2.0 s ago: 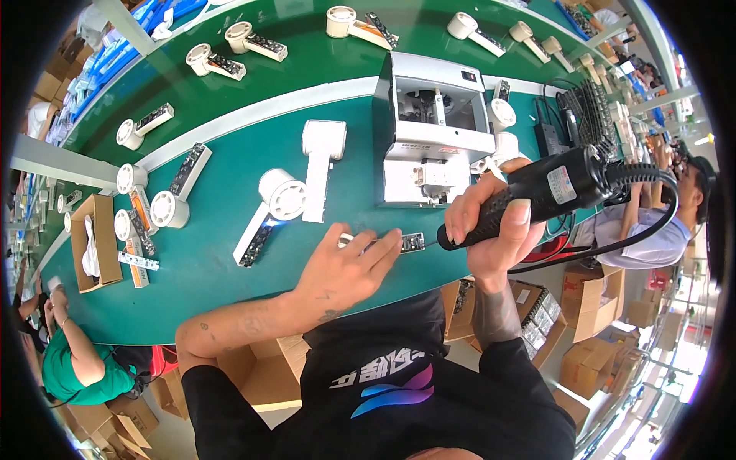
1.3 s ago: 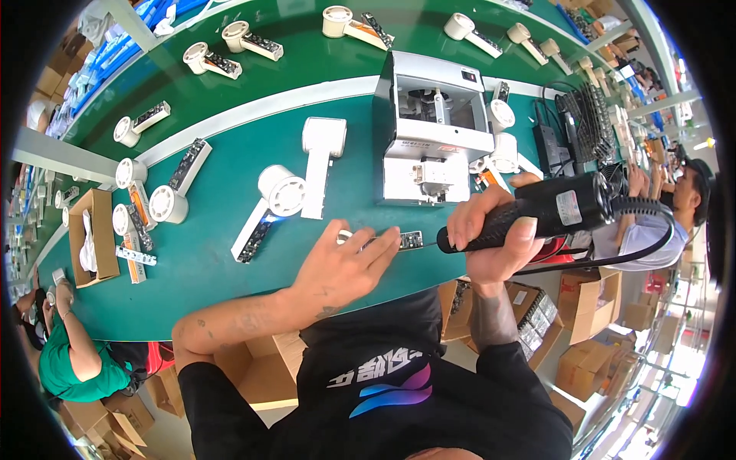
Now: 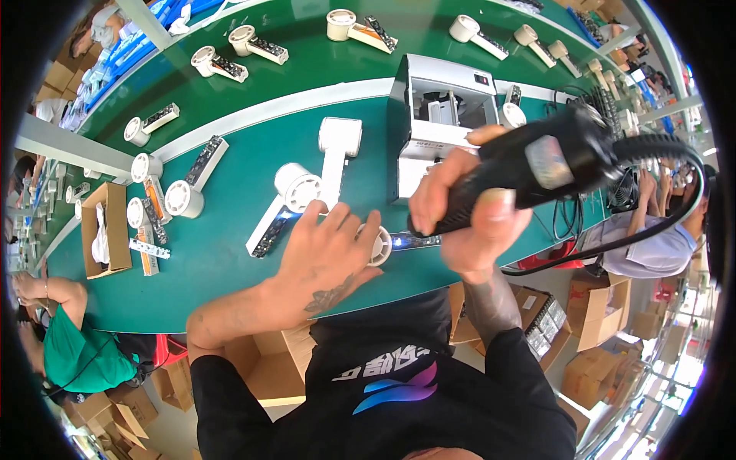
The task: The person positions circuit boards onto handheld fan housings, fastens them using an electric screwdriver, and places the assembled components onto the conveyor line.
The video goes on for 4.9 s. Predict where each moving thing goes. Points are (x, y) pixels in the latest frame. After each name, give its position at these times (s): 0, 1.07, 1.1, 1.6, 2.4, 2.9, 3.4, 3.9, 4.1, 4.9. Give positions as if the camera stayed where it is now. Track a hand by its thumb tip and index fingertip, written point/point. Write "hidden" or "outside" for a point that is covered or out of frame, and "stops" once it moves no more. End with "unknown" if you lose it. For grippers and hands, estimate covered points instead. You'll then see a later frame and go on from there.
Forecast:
black electric screwdriver: (517, 170) (483, 199) (483, 191) (548, 143) (489, 232) (569, 262) (504, 238) (496, 237) (488, 228) (489, 224)
white handheld fan with circuit board: (394, 243) (392, 244) (396, 245) (400, 242) (391, 247) (332, 210) (267, 57) stops
white handheld fan with circuit board: (217, 64) (217, 64) (217, 64) (217, 64) (217, 64) (217, 64) (217, 64) (174, 84) (158, 142) (169, 156)
white handheld fan with circuit board: (256, 45) (256, 45) (256, 45) (256, 45) (256, 45) (256, 45) (256, 45) (256, 45) (256, 45) (193, 80)
left hand: (370, 273)/(373, 218) (370, 272)/(376, 223) (370, 272)/(376, 224) (369, 270)/(372, 222) (370, 266)/(373, 221) (313, 227)/(306, 173) (244, 52)/(231, 55) (206, 87)/(198, 101) (183, 148)/(169, 167) (215, 66)/(226, 47)
right hand: (499, 193)/(470, 126) (444, 220)/(437, 165) (459, 218)/(444, 160) (540, 149)/(517, 108) (458, 271)/(451, 204) (608, 279)/(588, 224) (537, 229)/(501, 219) (528, 224)/(506, 209) (522, 212)/(499, 200) (519, 212)/(497, 202)

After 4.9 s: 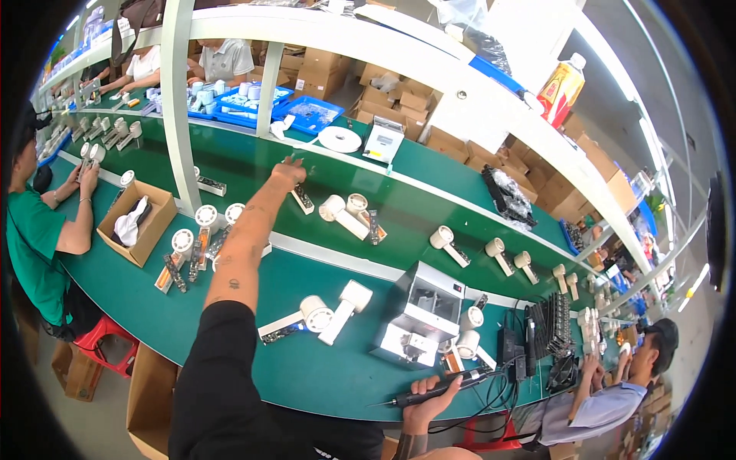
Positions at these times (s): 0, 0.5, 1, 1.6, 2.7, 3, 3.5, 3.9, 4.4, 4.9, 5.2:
black electric screwdriver: (439, 388) (455, 400) (422, 391) (428, 387) (475, 354) (473, 357) (473, 361) (500, 350) (479, 358) (472, 373) (470, 385)
white handheld fan with circuit board: (297, 192) (355, 322) (375, 386) (375, 384) (371, 376) stops
left hand: (300, 186)/(315, 179) (325, 319)/(350, 304) (363, 384)/(368, 374) (370, 388)/(386, 380) (359, 383)/(376, 373) stops
right hand: (465, 382)/(450, 374) (422, 401)/(441, 381) (397, 399)/(416, 393) (412, 397)/(427, 394) (474, 354)/(472, 335) (462, 359)/(463, 340) (463, 363)/(461, 348) (513, 353)/(487, 329) (479, 360)/(473, 337) (468, 378)/(469, 353) (464, 393)/(467, 367)

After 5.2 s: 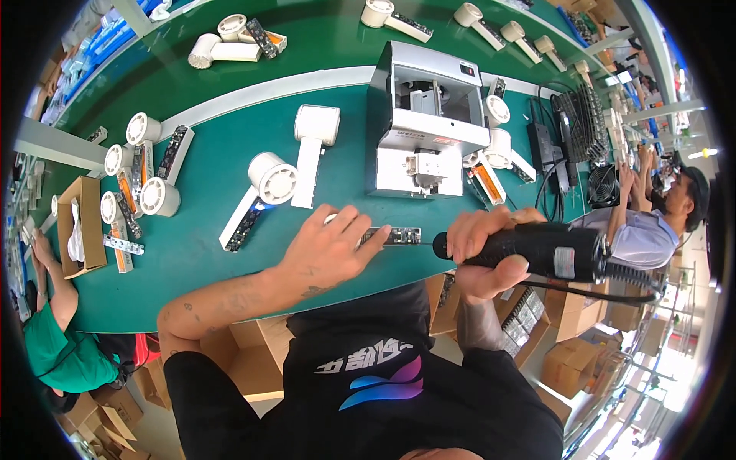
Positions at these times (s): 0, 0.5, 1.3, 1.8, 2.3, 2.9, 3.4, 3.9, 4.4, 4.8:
black electric screwdriver: (524, 250) (536, 150) (518, 195) (485, 182) (472, 188) (554, 148) (498, 196) (481, 207) (466, 255) (561, 263)
white handheld fan with circuit board: (375, 235) (383, 234) (377, 235) (376, 237) (375, 235) (380, 235) (374, 234) (374, 237) (373, 235) (304, 112)
left hand: (361, 250)/(381, 230) (380, 252)/(385, 218) (356, 261)/(357, 205) (355, 261)/(355, 206) (355, 261)/(357, 207) (355, 261)/(358, 209) (357, 258)/(359, 206) (356, 259)/(358, 208) (358, 252)/(358, 207) (269, 137)/(263, 87)
right hand: (521, 274)/(511, 209) (530, 164)/(508, 106) (519, 213)/(482, 139) (477, 207)/(444, 136) (414, 217)/(418, 154) (568, 163)/(529, 95) (504, 229)/(460, 146) (481, 238)/(445, 162) (438, 305)/(432, 206) (604, 277)/(581, 221)

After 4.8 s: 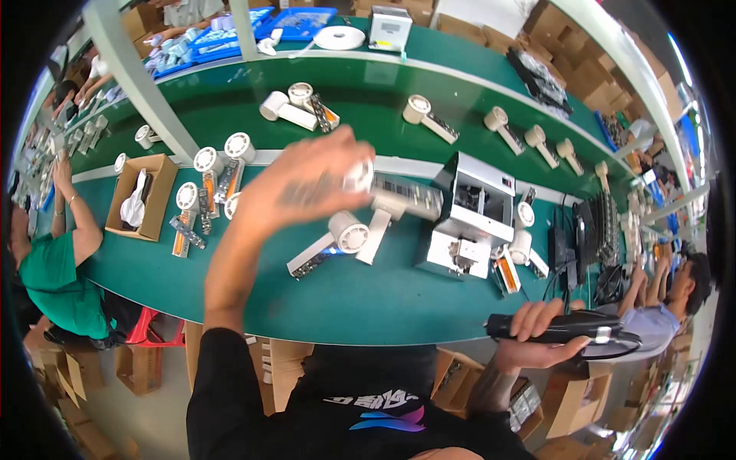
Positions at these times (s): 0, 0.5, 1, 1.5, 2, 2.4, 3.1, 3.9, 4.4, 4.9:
black electric screwdriver: (554, 328) (515, 330) (481, 315) (443, 350) (456, 361) (460, 362) (464, 324) (458, 321) (567, 249) (536, 253)
white handheld fan with circuit board: (389, 189) (376, 134) stops
white handheld fan with orange battery and circuit board: (314, 106) (315, 111) (369, 153) (421, 314) (422, 315) (422, 316) (422, 313) (421, 314) (411, 296) (410, 295)
left hand: (360, 199)/(364, 160) (311, 100)/(319, 87) (331, 150)/(351, 127) (393, 316)/(403, 302) (408, 338)/(428, 320) (407, 336)/(417, 315) (409, 326)/(416, 310) (406, 322)/(422, 313) (385, 307)/(418, 300) (388, 305)/(418, 298)
right hand: (589, 338)/(572, 296) (548, 324)/(528, 303) (458, 318)/(469, 300) (436, 348)/(453, 333) (422, 357)/(449, 344) (434, 349)/(459, 343) (439, 334)/(454, 319) (443, 333)/(460, 326) (574, 268)/(560, 211) (530, 255)/(517, 223)

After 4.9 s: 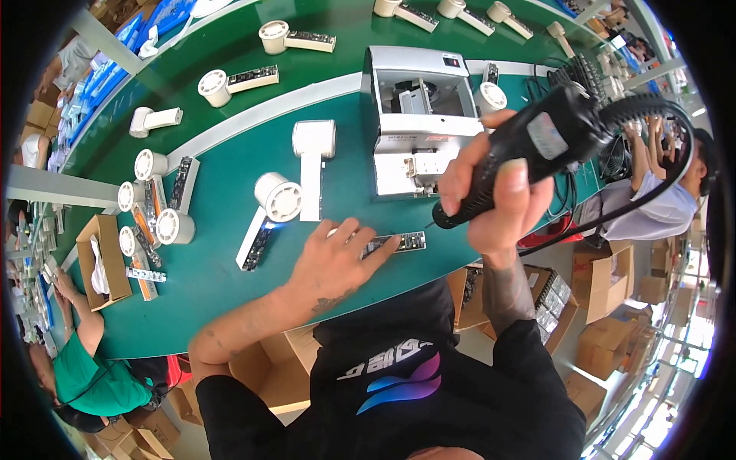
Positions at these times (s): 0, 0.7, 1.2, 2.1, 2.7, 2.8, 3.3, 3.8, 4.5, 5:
black electric screwdriver: (523, 155) (509, 197) (533, 175) (518, 188) (535, 196) (519, 179) (515, 179) (519, 185) (501, 183) (511, 200)
right hand: (514, 165)/(481, 115) (490, 226)/(474, 165) (547, 193)/(503, 116) (523, 206)/(486, 157) (563, 219)/(507, 149) (537, 197)/(493, 139) (526, 196)/(486, 144) (531, 206)/(494, 148) (493, 207)/(466, 152) (517, 227)/(486, 165)

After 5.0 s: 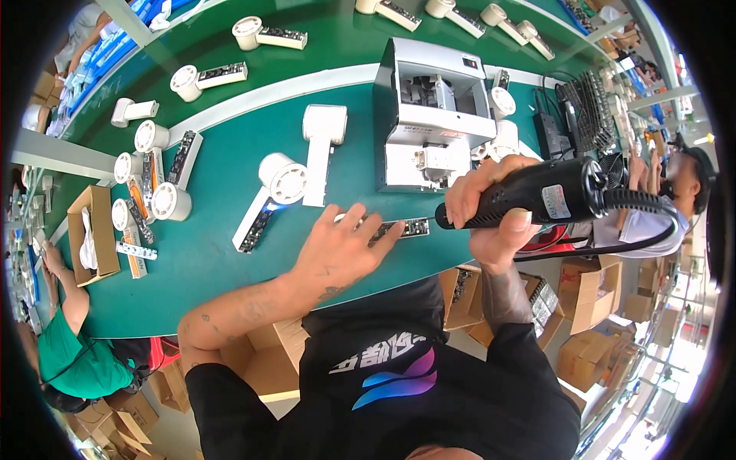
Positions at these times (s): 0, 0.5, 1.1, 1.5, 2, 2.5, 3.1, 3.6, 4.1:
black electric screwdriver: (524, 198) (537, 130) (470, 163) (466, 189) (558, 135) (503, 188) (484, 203) (491, 211) (476, 220)
left hand: (371, 246)/(394, 224) (386, 260)/(397, 207) (353, 265)/(352, 213) (354, 265)/(358, 214) (353, 263)/(363, 217) stops
right hand: (530, 224)/(501, 163) (532, 144)/(500, 88) (449, 198)/(424, 132) (405, 228)/(409, 157) (580, 145)/(528, 75) (520, 225)/(454, 137) (485, 248)/(438, 155) (503, 255)/(450, 159) (470, 265)/(434, 181)

